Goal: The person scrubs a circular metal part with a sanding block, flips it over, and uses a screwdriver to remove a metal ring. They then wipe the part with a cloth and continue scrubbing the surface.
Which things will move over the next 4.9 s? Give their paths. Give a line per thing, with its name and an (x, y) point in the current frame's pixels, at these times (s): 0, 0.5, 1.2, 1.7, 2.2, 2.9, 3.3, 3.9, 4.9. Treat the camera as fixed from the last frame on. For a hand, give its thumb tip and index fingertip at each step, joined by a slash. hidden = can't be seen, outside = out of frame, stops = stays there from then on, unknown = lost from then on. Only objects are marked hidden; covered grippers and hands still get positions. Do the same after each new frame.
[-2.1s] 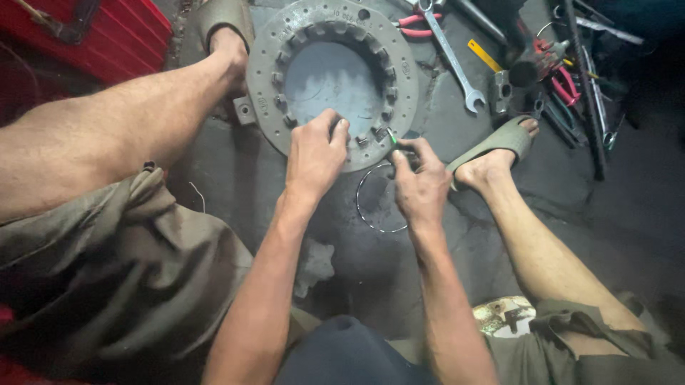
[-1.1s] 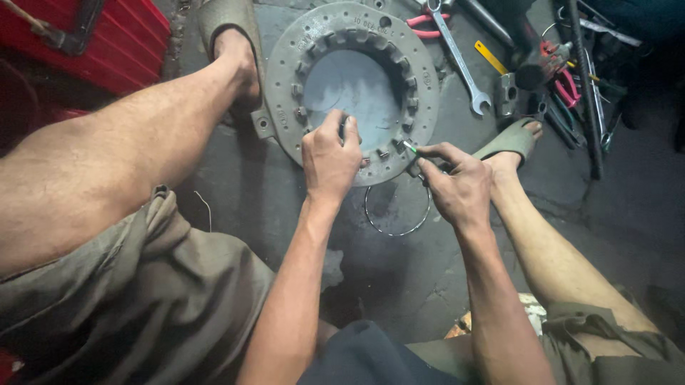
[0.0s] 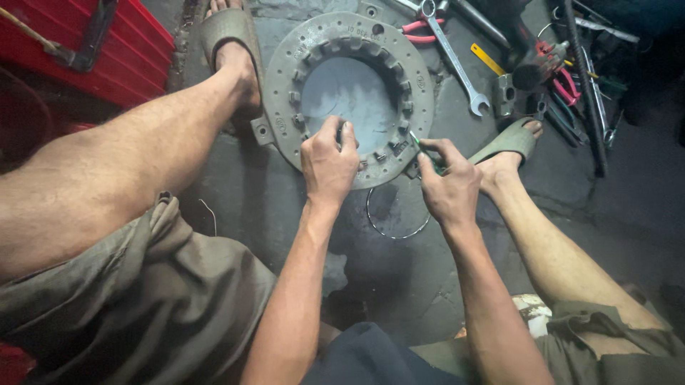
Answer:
small green screwdriver: (424, 152) (424, 146) (425, 167) (434, 166) (428, 177) (428, 180) (430, 176) (429, 179) (425, 179)
right hand: (421, 150)/(425, 133) (423, 150)/(427, 133) (426, 166)/(432, 148) (425, 167)/(426, 150) (431, 179)/(433, 164) (429, 184)/(430, 171) (423, 187)/(420, 172) (427, 186)/(424, 171) (433, 186)/(426, 175)

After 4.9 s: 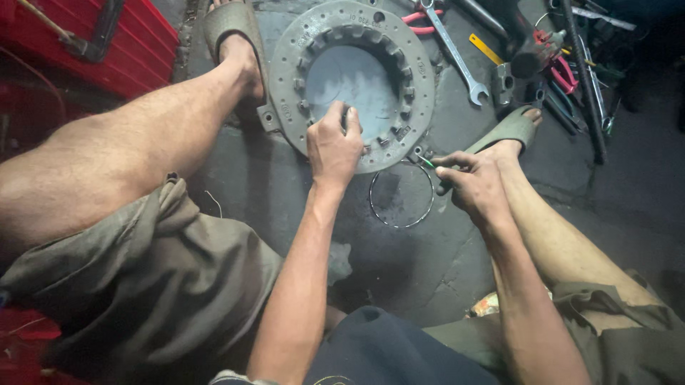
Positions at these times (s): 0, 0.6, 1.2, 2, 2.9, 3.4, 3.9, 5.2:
small green screwdriver: (430, 164) (437, 169) (435, 188) stops
dark gray sanding pad: hidden hidden (385, 196) (448, 150) (414, 134) (421, 135) (425, 119) (420, 141)
right hand: (438, 173)/(431, 162) (432, 175)/(428, 164) (389, 197)/(413, 184) (448, 160)/(478, 146) (402, 144)/(424, 119) (399, 140)/(429, 109) (400, 136)/(428, 107) (405, 132)/(424, 106)

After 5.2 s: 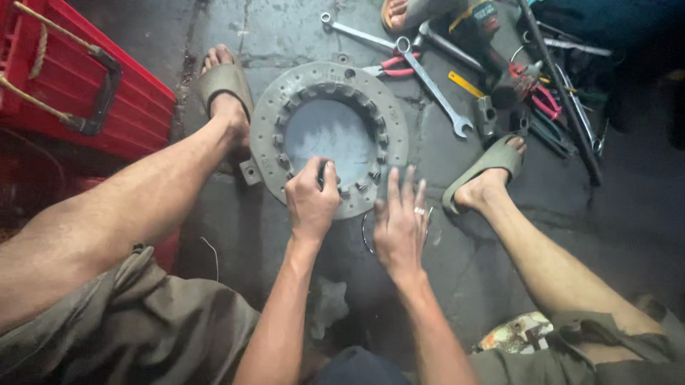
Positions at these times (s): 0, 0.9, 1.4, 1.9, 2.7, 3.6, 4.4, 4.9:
dark gray sanding pad: (394, 184) (387, 193) (376, 190) (369, 200) (296, 207) (279, 200) (254, 164) (267, 183)
left hand: (329, 158)/(331, 159) (329, 164)/(331, 166) (276, 146)/(282, 141) (281, 143)/(286, 142) (209, 152)/(225, 147) (236, 157)/(260, 139) (235, 156)/(251, 132) (145, 177)/(159, 136)
right hand: (377, 177)/(396, 149) (387, 216)/(383, 175) (384, 214)/(368, 190) (369, 222)/(350, 203) (310, 232)/(293, 209) (298, 219)/(265, 196) (291, 204)/(262, 180) (281, 211)/(254, 181)

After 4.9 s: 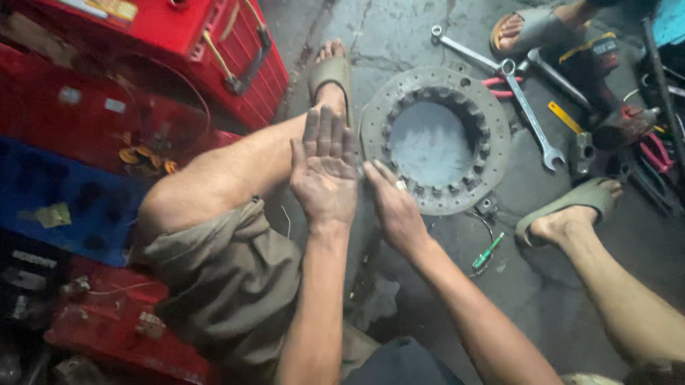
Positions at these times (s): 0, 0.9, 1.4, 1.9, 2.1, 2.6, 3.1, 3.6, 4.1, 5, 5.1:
dark gray sanding pad: (375, 169) (371, 188) (376, 193) (368, 189) (367, 139) (369, 109) (369, 132) (373, 108) (368, 105) (394, 55) (384, 59)
left hand: (289, 139)/(312, 108) (287, 295)/(264, 259) (285, 296)/(268, 261) (280, 296)/(266, 265) (279, 287)/(270, 256) (332, 52)/(330, 29) (334, 68)/(335, 42) stops
right hand: (379, 197)/(366, 164) (378, 209)/(367, 174) (375, 207)/(368, 178) (374, 202)/(366, 171) (371, 167)/(362, 154) (392, 122)/(366, 113) (390, 127)/(364, 119) (386, 132)/(372, 124) (384, 114)/(363, 102) (396, 81)/(384, 66) (400, 86)/(382, 69)

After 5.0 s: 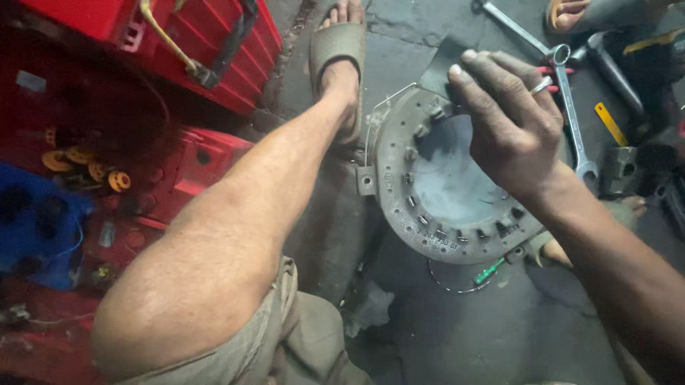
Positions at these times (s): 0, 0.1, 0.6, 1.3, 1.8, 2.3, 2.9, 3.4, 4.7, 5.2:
dark gray sanding pad: (449, 70) (433, 72) (387, 139) (489, 63) (407, 99) (516, 106) (528, 179) (537, 186) (535, 213) (524, 223)
left hand: (336, 31)/outside (338, 30)/outside (346, 31)/outside (349, 37)/(351, 6) (348, 34)/outside (344, 42)/(345, 12) (349, 59)/(347, 17) (412, 172)/(383, 134) (414, 152)/(382, 120) (413, 152)/(380, 121)
right hand: (444, 106)/(434, 86) (448, 114)/(429, 91) (415, 149)/(396, 132) (464, 105)/(447, 83) (449, 123)/(431, 104) (525, 157)/(502, 111) (520, 198)/(542, 162) (512, 199)/(549, 166) (514, 215)/(553, 183) (498, 228)/(547, 205)

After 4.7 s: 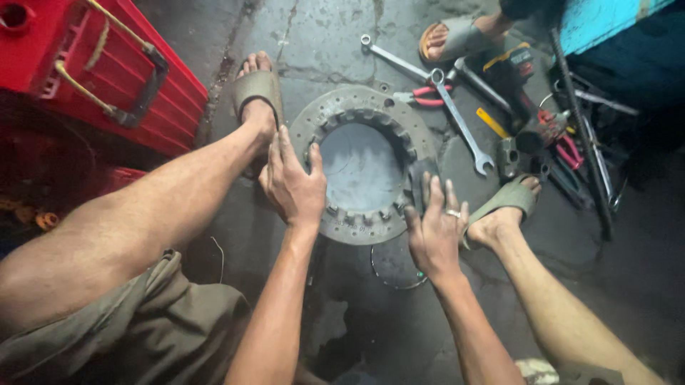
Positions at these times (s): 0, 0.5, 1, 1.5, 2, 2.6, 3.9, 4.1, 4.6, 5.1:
dark gray sanding pad: (424, 180) (418, 190) (426, 165) (428, 147) (431, 171) (427, 211) (430, 191) (442, 156) (431, 197) (440, 173)
left hand: (314, 148)/(279, 128) (313, 148)/(279, 128) (313, 149)/(280, 129) (316, 146)/(282, 126) (317, 153)/(284, 132) (321, 149)/(289, 128) (322, 138)/(295, 115) (318, 143)/(291, 123) (322, 134)/(294, 112) (320, 141)/(295, 119)
right hand: (407, 184)/(432, 154) (397, 198)/(434, 172) (397, 188)/(434, 161) (401, 180)/(434, 152) (398, 192)/(436, 163) (398, 212)/(442, 184) (395, 205)/(438, 181) (400, 190)/(441, 170) (385, 209)/(438, 181) (397, 195)/(441, 171)

